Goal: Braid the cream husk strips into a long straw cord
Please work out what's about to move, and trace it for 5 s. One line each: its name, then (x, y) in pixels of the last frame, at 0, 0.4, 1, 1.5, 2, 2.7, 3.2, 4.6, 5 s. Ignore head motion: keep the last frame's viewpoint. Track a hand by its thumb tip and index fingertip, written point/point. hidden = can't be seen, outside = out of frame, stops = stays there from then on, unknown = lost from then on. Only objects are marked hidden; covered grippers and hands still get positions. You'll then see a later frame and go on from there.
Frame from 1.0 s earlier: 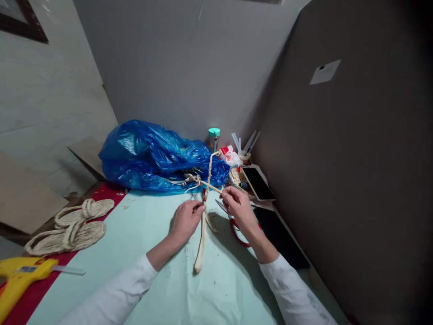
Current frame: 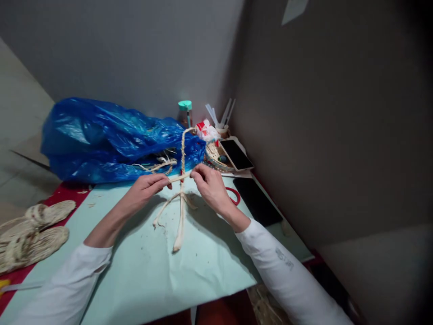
cream husk strip: (179, 178) (166, 148) (163, 156) (168, 159) (185, 169) (207, 177) (205, 163) (192, 187) (198, 190)
left hand: (169, 181)/(171, 190) (154, 171)/(154, 182) (160, 178)/(162, 181) (161, 179)/(165, 184) (178, 183)/(182, 191) (197, 203)/(203, 211) (194, 207)/(190, 223) (183, 192)/(182, 191) (187, 191)/(186, 190)
right hand: (195, 173)/(192, 181) (250, 178)/(247, 175) (261, 186)/(254, 186) (257, 184)/(249, 182) (191, 163)/(187, 166) (212, 154)/(211, 156) (206, 150)/(203, 154) (192, 186)/(194, 199) (191, 193)/(193, 197)

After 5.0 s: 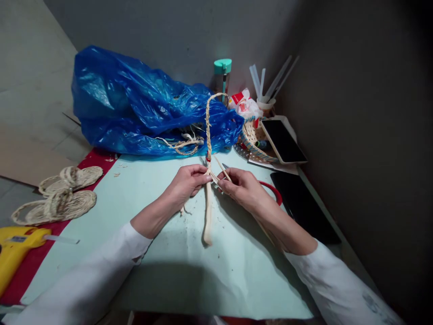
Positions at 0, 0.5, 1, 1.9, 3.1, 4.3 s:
cream husk strip: (229, 179) (228, 170) (242, 238) (254, 239) (175, 243) (166, 230)
left hand: (215, 178)/(213, 176) (213, 179)/(214, 176) (213, 179)/(214, 178) (212, 175)/(210, 177) (209, 183)/(209, 184) (216, 176)/(211, 181)
right hand: (220, 182)/(220, 187) (226, 175)/(226, 182) (214, 184)/(214, 190) (219, 182)/(221, 191) (205, 173)/(211, 188) (208, 179)/(207, 188)

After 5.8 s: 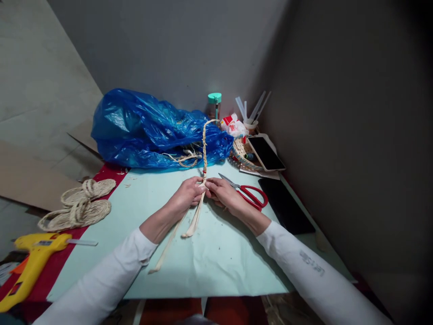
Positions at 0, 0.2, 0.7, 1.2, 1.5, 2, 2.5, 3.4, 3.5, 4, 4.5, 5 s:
cream husk strip: (170, 240) (163, 244) (196, 240) (228, 236) (227, 236) (220, 238) (222, 235) (239, 235) (239, 236) (235, 236) (238, 217) (239, 223)
left hand: (210, 187)/(209, 187) (206, 188)/(205, 188) (210, 196)/(211, 197) (211, 183)/(210, 184) (213, 187)/(211, 191) (209, 188)/(209, 195) (209, 189)/(209, 194) (215, 203)/(214, 215) (212, 193)/(205, 207) (212, 186)/(207, 186) (207, 186)/(204, 190) (209, 187)/(203, 191)
right hand: (204, 183)/(206, 193) (206, 184)/(211, 197) (208, 189)/(210, 197) (207, 187)/(210, 195) (208, 190)/(206, 198) (210, 190)/(209, 200) (209, 182)/(208, 190) (207, 188)/(202, 190) (207, 187)/(204, 192) (204, 188)/(206, 193) (214, 193)/(212, 199) (219, 183)/(216, 189)

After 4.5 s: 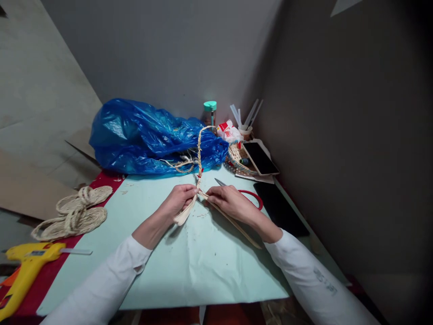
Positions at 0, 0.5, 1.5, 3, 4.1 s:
cream husk strip: (233, 222) (234, 228) (216, 236) (224, 237) (215, 237)
red-handled scissors: (244, 196) (244, 196) (233, 195) (217, 211) (232, 201)
right hand: (210, 198)/(208, 204) (214, 188)/(212, 194) (238, 199)/(238, 194) (215, 211)/(218, 208) (217, 189)/(208, 183)

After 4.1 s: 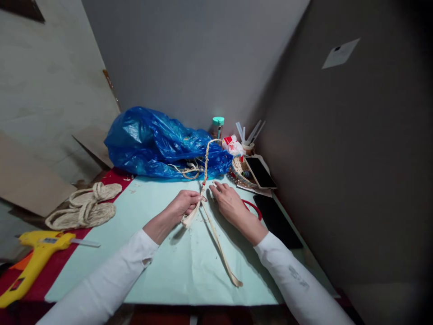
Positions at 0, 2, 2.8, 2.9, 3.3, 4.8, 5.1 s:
cream husk strip: (216, 242) (206, 230) (207, 231) (207, 231) (206, 233) (206, 228) (206, 228)
left hand: (205, 199)/(205, 202) (202, 203)/(201, 209) (202, 203)/(198, 208) (202, 203)/(198, 208) (201, 203)/(197, 208) (183, 149)/(191, 138) (185, 150)/(192, 140)
right hand: (221, 197)/(212, 191) (203, 140)/(200, 133) (199, 155)/(198, 157) (197, 157)/(197, 158) unknown

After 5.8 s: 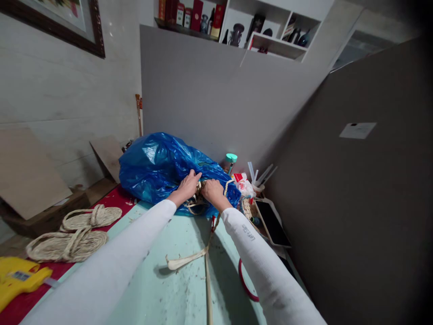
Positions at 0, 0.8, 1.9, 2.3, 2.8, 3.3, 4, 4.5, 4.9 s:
cream husk strip: hidden (213, 180) (255, 187) (234, 193) (215, 196) (206, 224) (263, 260) (264, 249) (270, 284)
wide folded cream husk strip: hidden (211, 188) (256, 224) (246, 231) (250, 226) (295, 248) hidden hidden hidden
left hand: (194, 184)/(202, 175) (199, 184)/(200, 175) (193, 196)/(197, 193) (242, 222)/(237, 222) (221, 196)/(233, 200) (212, 215)/(220, 230) (245, 288)/(247, 312) (233, 270)/(233, 294) outside
right hand: (206, 187)/(206, 187) (221, 178)/(217, 180) (281, 228)/(272, 226) (260, 241)/(255, 237) (250, 250)/(244, 243) (296, 257)/(295, 264) (283, 232)/(275, 235) (295, 231)/(284, 231) (280, 235)/(272, 234)

